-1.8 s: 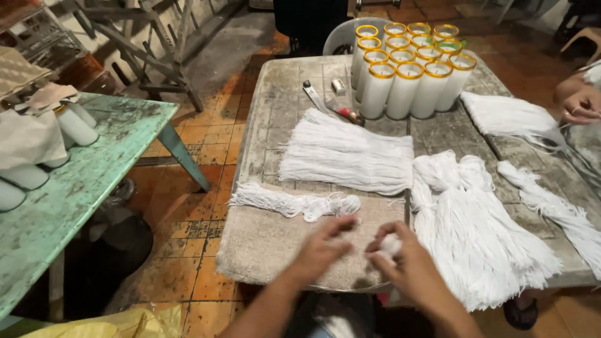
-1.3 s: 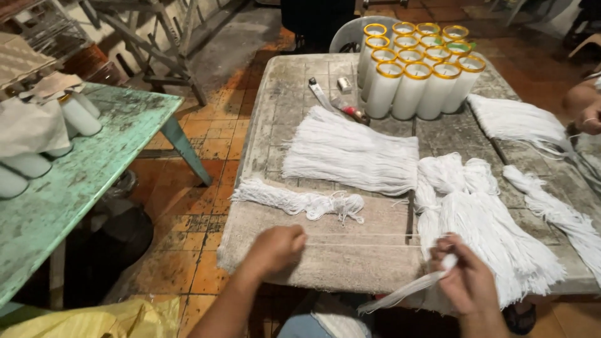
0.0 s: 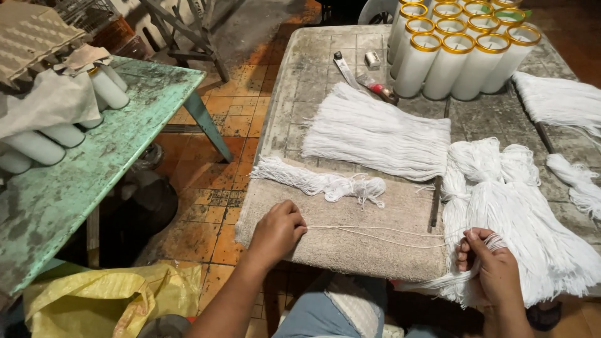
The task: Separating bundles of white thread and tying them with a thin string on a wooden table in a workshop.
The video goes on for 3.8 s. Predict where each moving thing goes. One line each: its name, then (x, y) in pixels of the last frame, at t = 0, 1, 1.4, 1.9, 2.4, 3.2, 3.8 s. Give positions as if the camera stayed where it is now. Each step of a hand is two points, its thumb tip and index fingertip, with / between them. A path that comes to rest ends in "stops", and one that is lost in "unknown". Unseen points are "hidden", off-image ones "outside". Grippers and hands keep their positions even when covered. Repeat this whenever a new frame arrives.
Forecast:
bunch of looped white threads: (460, 276) (416, 260) (444, 263) (404, 262) (414, 258) (423, 266) (446, 244)
single white thread: (380, 233) (356, 232) (371, 244) (385, 235) (387, 235) hidden hidden
left hand: (307, 229)/(303, 228) (402, 247)/(409, 226) (393, 243)/(389, 242) (390, 233)/(389, 231) (393, 235)/(391, 234) (395, 245)/(394, 246) (366, 193)/(358, 188)
right hand: (469, 233)/(470, 234) (394, 253)/(396, 224) (399, 249)/(423, 222) (389, 242)/(393, 240) (397, 235)/(401, 232) (447, 261)/(447, 242) (394, 201)/(390, 196)

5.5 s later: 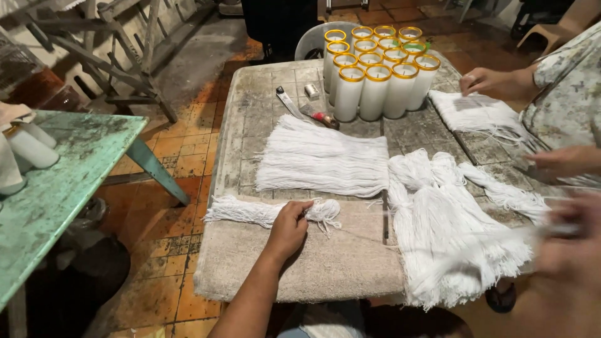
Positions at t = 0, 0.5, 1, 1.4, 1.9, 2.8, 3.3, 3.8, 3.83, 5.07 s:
bunch of looped white threads: (502, 240) (391, 285) (413, 283) (416, 278) (415, 283) (377, 268) (357, 294) (380, 264) (380, 264) (457, 281)
single white thread: (394, 244) (359, 252) (336, 252) (330, 251) (331, 251) (307, 259) (335, 261) (354, 257) (354, 259) hidden
left hand: (303, 219)/(312, 201) (363, 255)/(365, 245) (238, 238)/(239, 240) (255, 243)/(255, 244) (258, 250)/(256, 252) (356, 269)/(361, 253) (362, 277)/(363, 272) (355, 261)/(352, 259) (357, 262)/(354, 263) (296, 230)/(299, 230)
right hand: (584, 201)/(575, 200) (371, 250)/(365, 253) (410, 241)/(409, 245) (410, 241)/(410, 244) (409, 241)/(408, 245) (354, 267)/(350, 258) (350, 263)/(337, 266) (361, 255)/(357, 257) (362, 254)/(358, 256) (569, 238)/(571, 225)

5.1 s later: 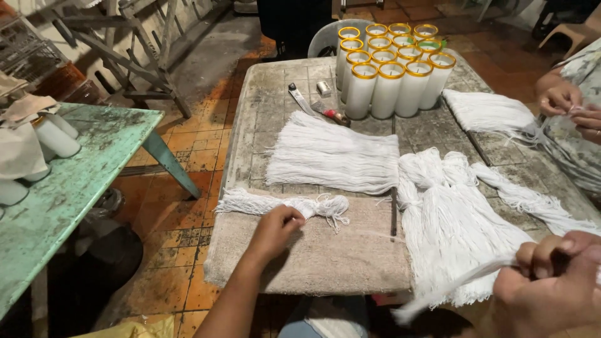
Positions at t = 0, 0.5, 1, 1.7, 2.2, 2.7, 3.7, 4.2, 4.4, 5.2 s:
bunch of looped white threads: (465, 280) (405, 264) (405, 263) (413, 266) (413, 268) (407, 269) (408, 271) (402, 274) (419, 291) (435, 294)
single white thread: hidden hidden hidden hidden hidden hidden (364, 244) (360, 246) (377, 262) (362, 266)
left hand: (304, 224)/(307, 224) (323, 215)/(323, 214) (320, 209)/(324, 208) (320, 208)/(318, 197) (287, 196)/(291, 190) (316, 212)/(322, 204) (393, 268)/(394, 239) (385, 275)/(390, 239) (357, 254)/(363, 265) (300, 259)/(302, 260)
right hand: (583, 240)/(586, 226) (332, 217)/(326, 207) (322, 217)/(323, 212) (324, 220)/(321, 205) (350, 204)/(350, 201) (320, 217)/(325, 216) (394, 262)/(385, 260) (379, 273)/(385, 261) (413, 268)/(409, 274) (444, 249)/(443, 252)

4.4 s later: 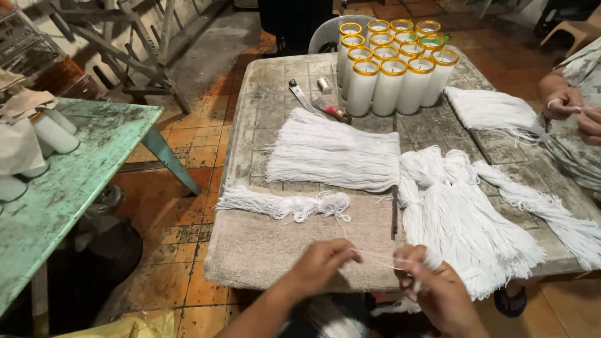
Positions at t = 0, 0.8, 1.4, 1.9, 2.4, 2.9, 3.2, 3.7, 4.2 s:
bunch of looped white threads: (415, 286) (432, 290) (432, 293) (411, 283) (413, 288) (440, 270) (427, 271) (405, 277) (431, 282)
single white thread: (374, 257) (359, 262) (358, 260) (345, 257) (341, 257) (331, 254) (334, 257) (343, 250) (338, 249)
left hand: (354, 250)/(360, 261) (298, 254)/(299, 256) (301, 249)/(298, 251) (295, 243)/(296, 243) (296, 268)/(291, 265) (384, 286)/(378, 290) (401, 304)/(406, 297) (367, 249)/(375, 248) (257, 224)/(260, 223)
right hand: (409, 263)/(406, 270) (441, 245)/(440, 248) (438, 248)/(438, 250) (400, 269)/(396, 268) (398, 273)/(399, 272) (424, 240)/(422, 243) (408, 241)/(407, 244) (387, 239)/(382, 240) (432, 242)/(431, 245)

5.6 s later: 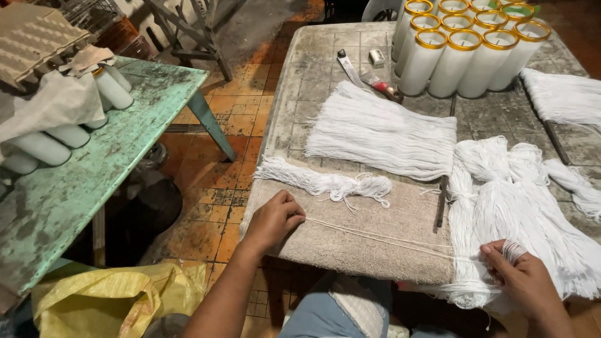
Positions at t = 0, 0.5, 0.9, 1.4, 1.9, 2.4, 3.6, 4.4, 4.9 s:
bunch of looped white threads: (474, 286) (518, 289) (422, 279) (448, 270) (424, 269) (433, 268) (528, 247) (446, 252) (448, 253)
single white thread: (385, 239) (404, 239) (371, 235) (395, 251) (397, 243) (401, 246) hidden hidden hidden
left hand: (305, 216)/(302, 217) (306, 221)/(303, 216) (406, 260)/(418, 247) (405, 260)/(403, 260) (403, 244)/(403, 241) (407, 250)/(404, 248) (349, 193)/(347, 194) (354, 186)/(351, 186) (368, 180)/(363, 181)
right hand: (485, 248)/(481, 257) (522, 266)/(523, 263) (402, 272)/(403, 264) (414, 257)/(409, 260) (408, 254)/(406, 253) (417, 253)/(418, 250) (558, 231)/(557, 214) (375, 187)/(373, 179) (374, 187)/(373, 172)

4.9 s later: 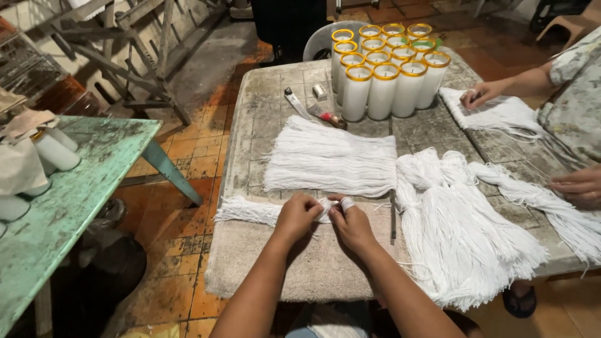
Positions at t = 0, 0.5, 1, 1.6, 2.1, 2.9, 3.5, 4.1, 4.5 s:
bunch of looped white threads: (406, 263) (401, 261) (390, 252) (414, 267) (420, 289) (427, 292) (433, 288) (426, 294) (431, 291)
single white thread: hidden (317, 214) (351, 203) (365, 237) (350, 265) (337, 260) (356, 263) (338, 265) (343, 260)
left hand: (323, 207)/(319, 208) (322, 209)/(321, 208) (312, 204)/(317, 202) (366, 233)/(371, 215) (289, 250)/(295, 256) (253, 246)/(253, 255) (288, 250)/(287, 254) (255, 264)/(256, 270) (257, 271)/(255, 271)
right hand: (330, 212)/(328, 198) (322, 212)/(320, 201) (381, 196)/(382, 197) (392, 261)/(382, 257) (411, 253)/(408, 257) (432, 245)/(429, 244) (446, 248)/(436, 254) (434, 250)/(434, 258) (446, 250)/(438, 249)

